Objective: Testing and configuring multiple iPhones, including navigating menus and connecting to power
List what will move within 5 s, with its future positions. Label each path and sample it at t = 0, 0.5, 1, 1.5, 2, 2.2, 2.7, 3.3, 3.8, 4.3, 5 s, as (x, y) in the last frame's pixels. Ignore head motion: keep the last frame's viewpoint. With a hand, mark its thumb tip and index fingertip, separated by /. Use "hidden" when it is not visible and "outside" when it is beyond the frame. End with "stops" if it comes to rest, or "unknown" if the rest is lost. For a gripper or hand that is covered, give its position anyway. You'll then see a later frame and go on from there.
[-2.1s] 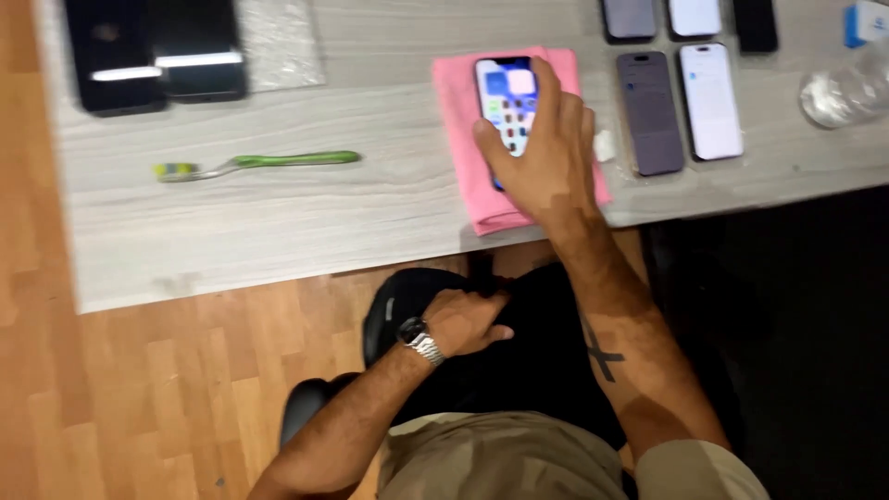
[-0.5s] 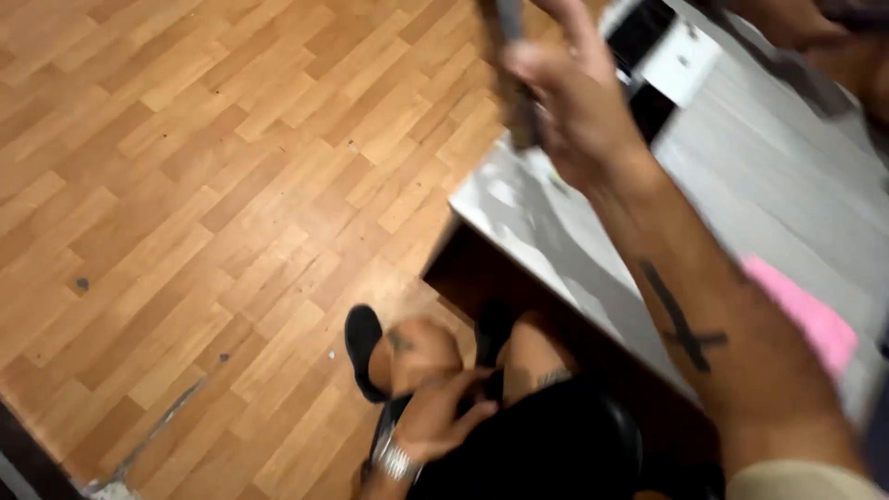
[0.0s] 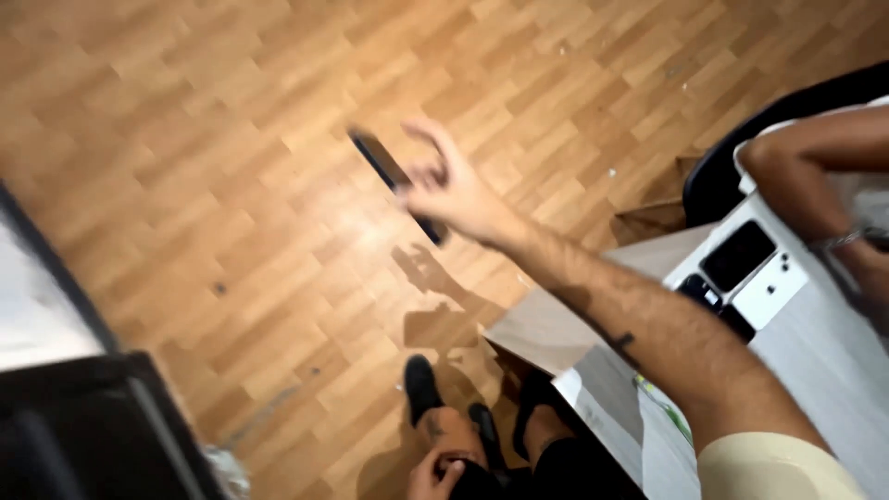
dark blue iPhone: (397, 185) (562, 195) outside outside outside outside outside outside outside outside outside
right hand: (403, 199)/(412, 127) (560, 197)/(589, 150) outside outside outside outside outside outside outside outside outside

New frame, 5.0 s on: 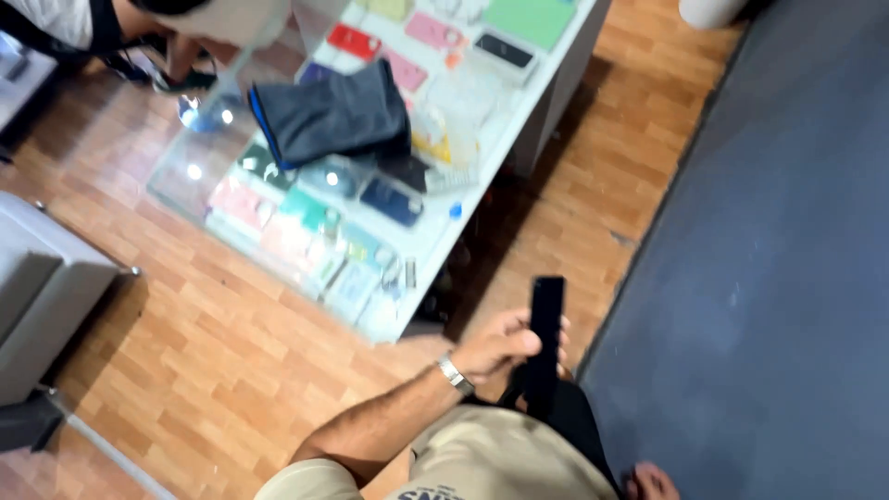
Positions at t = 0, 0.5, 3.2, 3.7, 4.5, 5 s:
dark blue iPhone: (545, 340) (736, 82) outside outside outside outside
left hand: (536, 344)/(564, 326) (738, 79)/(744, 84) outside outside outside outside
right hand: (638, 464)/(640, 462) (698, 281)/(695, 280) unknown

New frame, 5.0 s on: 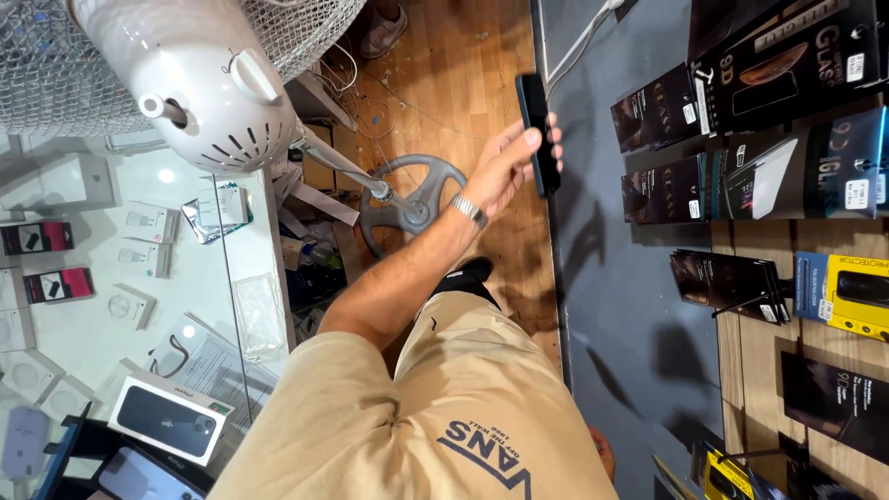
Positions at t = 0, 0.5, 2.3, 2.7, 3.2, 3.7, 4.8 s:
dark blue iPhone: (538, 133) (510, 288) hidden outside outside outside (340, 11)
left hand: (538, 134)/(553, 119) (512, 292)/(528, 274) (484, 156)/(463, 152) outside outside outside (350, 2)/(331, 12)
right hand: (586, 428)/(588, 421) (565, 348)/(566, 340) outside outside outside outside (265, 21)/(260, 19)

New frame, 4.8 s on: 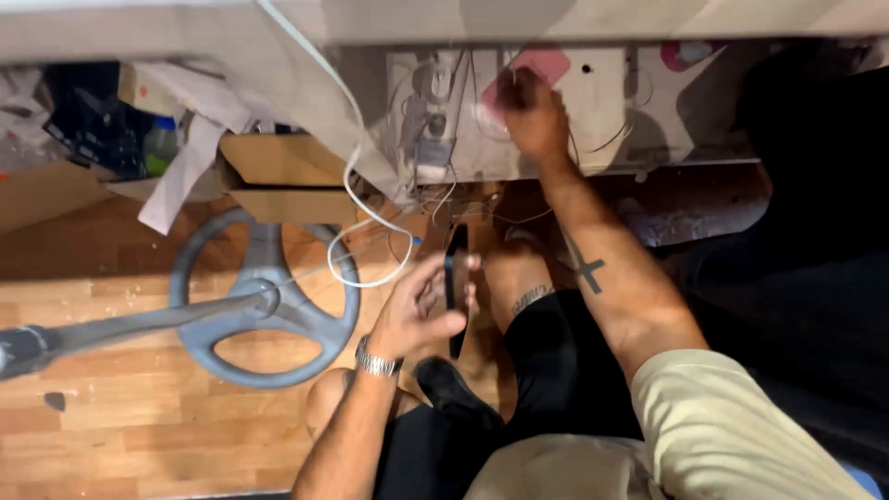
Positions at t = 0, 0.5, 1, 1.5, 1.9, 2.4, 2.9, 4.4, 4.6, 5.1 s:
dark blue iPhone: (457, 289) (491, 182) (482, 197) (444, 273) (442, 271) (493, 333) (522, 337) (262, 373) (259, 349) (254, 353)
white charging cable: (508, 72) (511, 94) (502, 143) (517, 167) (555, 194) (536, 255) (516, 239) (480, 284) (472, 302) (422, 287)
left hand: (464, 324)/(467, 260) (502, 200)/(498, 165) (483, 211)/(500, 179) (422, 287)/(474, 240) (410, 281)/(464, 237) (512, 384)/(493, 304) (526, 375)/(499, 310) (251, 427)/(272, 316) (242, 405)/(269, 292) (264, 417)/(281, 293)
right hand: (499, 93)/(507, 82) (497, 89)/(499, 91) (482, 211)/(481, 195) (550, 138)/(525, 160) (550, 149)/(567, 181) (534, 187)/(540, 185) (416, 282)/(420, 273) (400, 339)/(413, 334) (391, 363)/(412, 361) (389, 370)/(407, 369)

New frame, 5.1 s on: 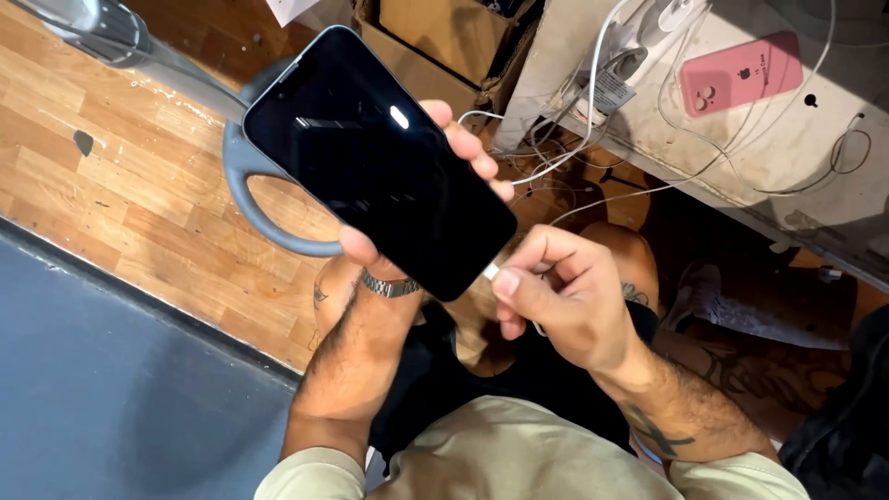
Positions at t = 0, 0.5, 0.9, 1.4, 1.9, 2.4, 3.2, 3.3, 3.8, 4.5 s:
dark blue iPhone: (379, 164) (416, 153) (486, 177) (508, 180) (526, 188) (660, 196) (731, 134) (741, 122) (790, 53) (829, 55)
white charging cable: (590, 207) (608, 189) (635, 190) (632, 186) (618, 193) (641, 187) (599, 245) (600, 222) (615, 183) (615, 183)
left hand: (352, 243)/(442, 115) (365, 253)/(445, 134) (387, 264)/(473, 154) (426, 224)/(497, 173) (430, 255)/(532, 164) (513, 271)/(611, 207) (663, 111)/(718, 145) (638, 103)/(673, 122) (529, 169)/(546, 160) (592, 202)/(600, 190)
right hand: (499, 277)/(513, 288) (504, 277)/(495, 257) (738, 34)/(728, 21) outside outside (649, 164)/(643, 151) (659, 211)/(659, 197) (681, 191)/(680, 178) (724, 100)/(722, 99) (721, 107)/(721, 107)

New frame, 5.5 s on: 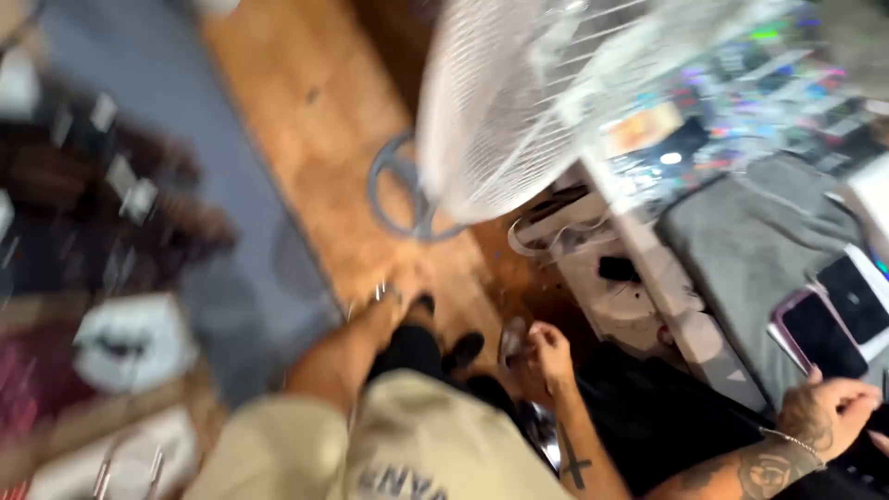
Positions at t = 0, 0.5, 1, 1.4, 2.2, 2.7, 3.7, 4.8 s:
left hand: (434, 286)/(437, 285) (355, 170)/(351, 180) (326, 27)/(330, 38) outside outside outside outside outside
right hand: (535, 330)/(532, 329) (574, 360)/(575, 361) (514, 255)/(526, 246) (395, 29)/(396, 40) outside outside outside outside

